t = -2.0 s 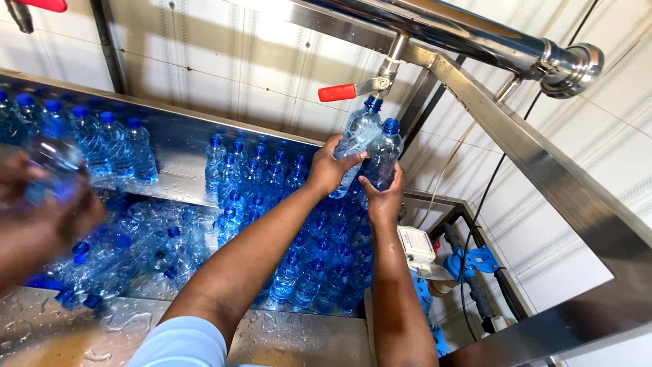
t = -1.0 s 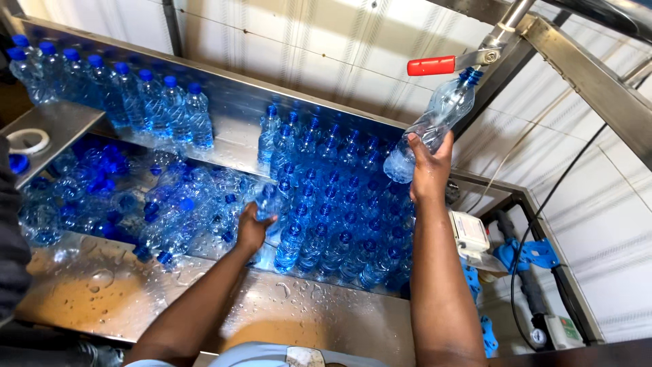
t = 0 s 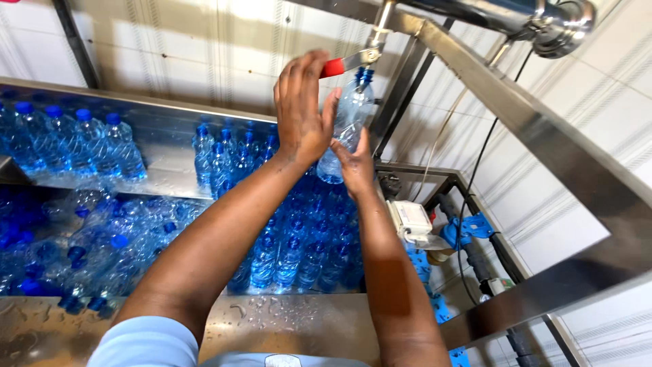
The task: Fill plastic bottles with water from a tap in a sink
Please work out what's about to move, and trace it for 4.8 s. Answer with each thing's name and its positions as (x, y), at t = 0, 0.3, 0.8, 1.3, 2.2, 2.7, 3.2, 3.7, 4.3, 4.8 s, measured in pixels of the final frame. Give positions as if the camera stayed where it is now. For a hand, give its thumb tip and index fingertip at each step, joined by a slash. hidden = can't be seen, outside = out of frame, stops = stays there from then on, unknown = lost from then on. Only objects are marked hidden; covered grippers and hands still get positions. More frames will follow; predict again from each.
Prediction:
clear blue plastic bottle: (347, 125) (343, 121) (342, 122) (342, 123) (342, 120) (342, 119) (339, 142) (281, 280) (274, 303) (275, 304)
red tap lever: (328, 68) (333, 76) (345, 87) (345, 88) (345, 87) (339, 81) (318, 39) hidden hidden hidden
left hand: (335, 85)/(326, 54) (337, 85)/(325, 66) (349, 101)/(330, 100) (350, 100)/(330, 101) (347, 100)/(330, 86) (333, 97)/(330, 71) (307, 50)/(308, 9) (336, 240)/(323, 214) (330, 281)/(322, 256) (332, 280)/(323, 262)
right hand: (331, 138)/(354, 120) (321, 131)/(354, 120) (324, 132)/(350, 115) (320, 129)/(351, 113) (321, 133)/(349, 114) (316, 123)/(353, 103) (318, 155)/(338, 136) (254, 297)/(279, 260) (249, 326)/(271, 295) (261, 323)/(278, 290)

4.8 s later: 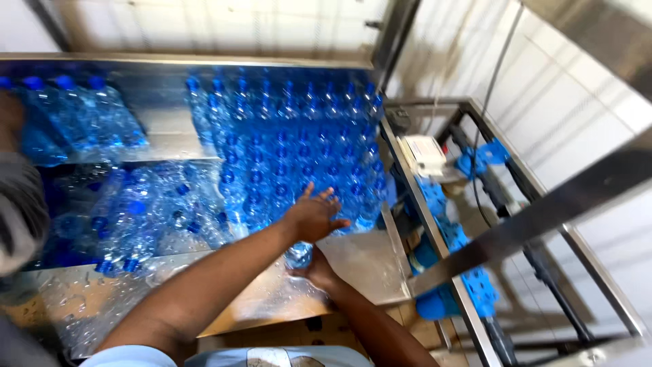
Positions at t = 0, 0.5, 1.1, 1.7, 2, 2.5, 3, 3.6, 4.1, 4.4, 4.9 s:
clear blue plastic bottle: (232, 191) hidden hidden (238, 159) (233, 158) (233, 157) (236, 174) hidden hidden hidden hidden
clear blue plastic bottle: (300, 250) (258, 232) (174, 111) (184, 121) stops
clear blue plastic bottle: hidden hidden hidden hidden hidden hidden hidden (313, 128) (363, 112) (357, 113) (353, 76)
clear blue plastic bottle: hidden hidden hidden hidden hidden hidden (151, 118) (269, 99) (319, 113) (314, 102) outside
left hand: (352, 221)/(340, 206) (298, 176)/(294, 166) (189, 102)/(154, 80) (197, 119)/(170, 106) (215, 195)/(213, 158) (222, 193)/(227, 175) (174, 156)/(188, 129) (307, 194)/(327, 183) (338, 136)/(318, 106) (328, 117)/(292, 105) (338, 27)/outside
right hand: (289, 269)/(301, 238) (252, 237)/(255, 203) (179, 130)/(193, 85) (225, 158)/(231, 141) (219, 156)/(222, 142) (223, 153)/(225, 142) (243, 150)/(244, 143) (327, 121)/(288, 113) (376, 111)/(344, 98) (364, 115)/(337, 101) (339, 82)/(352, 56)

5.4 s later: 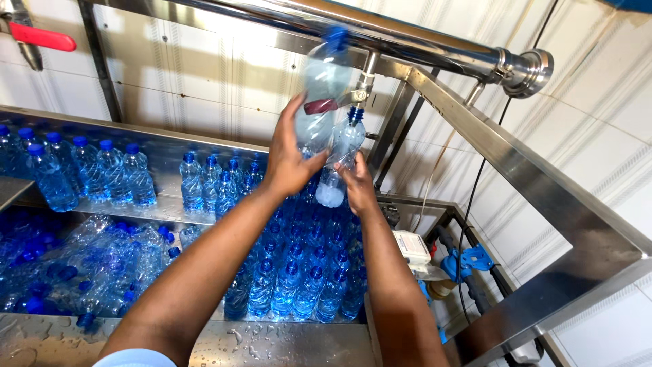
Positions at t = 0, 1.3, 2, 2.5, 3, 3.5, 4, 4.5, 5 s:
clear blue plastic bottle: (340, 158) (342, 155) (343, 154) (343, 154) (343, 155) (343, 155) (342, 158) (331, 166) (217, 200)
clear blue plastic bottle: (323, 94) (358, 189) (357, 196) (357, 197) (356, 197) (356, 197) (371, 177) (364, 172) (354, 156)
left hand: (329, 156)/(303, 104) (359, 165)/(345, 157) (356, 166)/(342, 158) (356, 166)/(342, 159) (355, 167)/(342, 159) (356, 167)/(342, 159) (358, 166)/(344, 155) (343, 178)/(327, 162) (233, 210)/(209, 200)
right hand: (335, 159)/(343, 146) (357, 187)/(358, 175) (349, 192)/(350, 184) (348, 193)/(350, 186) (348, 193)/(350, 186) (348, 195)/(350, 184) (343, 188)/(373, 172) (349, 188)/(378, 167) (329, 164)/(356, 155)

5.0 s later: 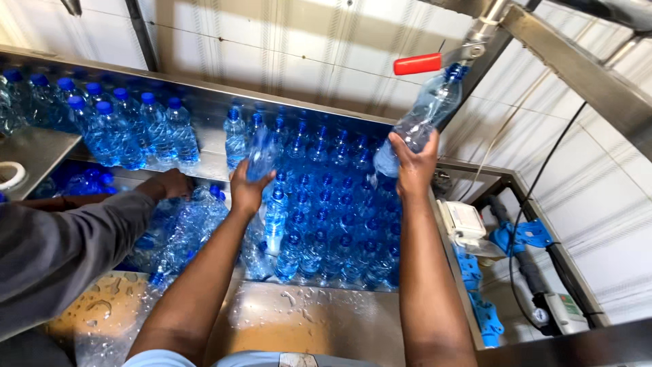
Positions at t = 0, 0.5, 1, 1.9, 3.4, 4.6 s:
clear blue plastic bottle: (260, 161) (274, 230) (275, 237) hidden hidden hidden
clear blue plastic bottle: (420, 120) (419, 126) (418, 127) (449, 147) (449, 138) (413, 145)
clear blue plastic bottle: hidden hidden hidden (246, 256) (440, 143) (430, 141)
left hand: (278, 174)/(250, 160) (283, 240)/(275, 224) (264, 244)/(263, 229) (268, 237)/(247, 229) (436, 139)/(417, 124) (402, 146)/(383, 125)
right hand: (389, 129)/(420, 119) (395, 141)/(423, 134) (396, 143)/(421, 138) (403, 149)/(433, 136) (433, 163)/(433, 147) (405, 161)/(441, 140)

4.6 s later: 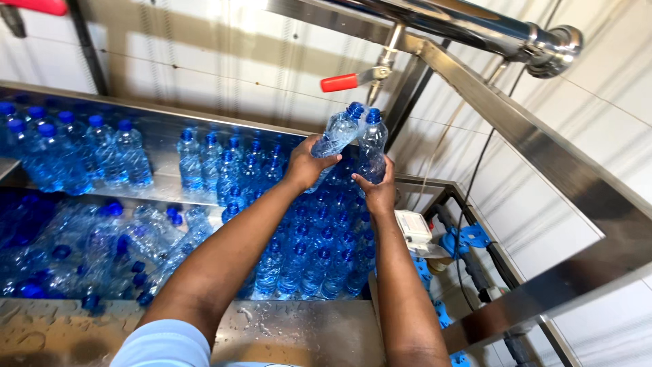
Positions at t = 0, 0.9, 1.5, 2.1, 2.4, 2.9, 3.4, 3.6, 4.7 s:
clear blue plastic bottle: (334, 143) (223, 225) (236, 237) stops
clear blue plastic bottle: (371, 151) (353, 136) (358, 139) (365, 140) (379, 117) (369, 132) (371, 132) (369, 132) (366, 129)
clear blue plastic bottle: (199, 228) (199, 228) (208, 236) (251, 167) (358, 157) (387, 157) (386, 154) stops
left hand: (345, 155)/(328, 138) (251, 252)/(238, 242) (221, 268)/(231, 254) (270, 159)/(257, 144) (351, 119)/(358, 127) (379, 141)/(358, 125) (374, 138)/(358, 124) stops
right hand: (350, 170)/(381, 150) (346, 153)/(363, 147) (350, 158)/(368, 149) (345, 162)/(377, 140) (360, 186)/(369, 139) (371, 166)/(370, 154) (358, 169)/(371, 159) (359, 168)/(372, 160) (361, 167)/(380, 152)

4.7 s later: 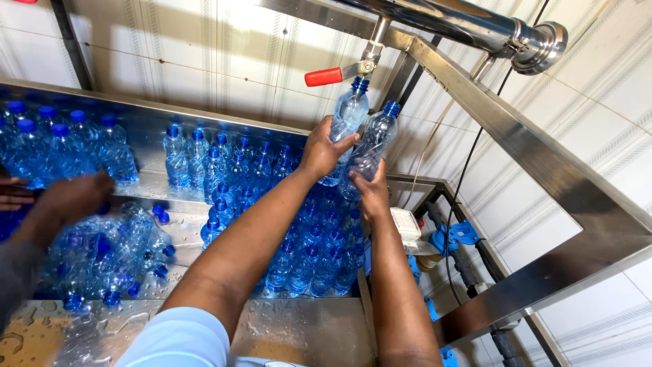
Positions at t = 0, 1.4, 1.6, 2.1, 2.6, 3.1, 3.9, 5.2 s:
clear blue plastic bottle: (345, 127) (209, 259) (213, 262) stops
clear blue plastic bottle: (369, 151) (357, 138) (358, 139) (360, 139) (357, 138) (353, 113) (346, 130) (346, 124)
clear blue plastic bottle: hidden hidden hidden hidden (180, 312) (353, 142) (376, 149) (366, 152)
left hand: (358, 135)/(343, 123) (238, 273)/(223, 256) (226, 285)/(216, 260) (209, 252)/(209, 229) (213, 291)/(201, 280) (351, 142)/(341, 127) (360, 145)/(340, 128) (356, 138)/(333, 97)
right hand: (345, 167)/(365, 151) (328, 157)/(352, 143) (329, 158)/(352, 146) (334, 158)/(360, 144) (330, 157)/(357, 140) (359, 176)/(346, 144) (368, 157)/(367, 156) (343, 171)/(368, 156)

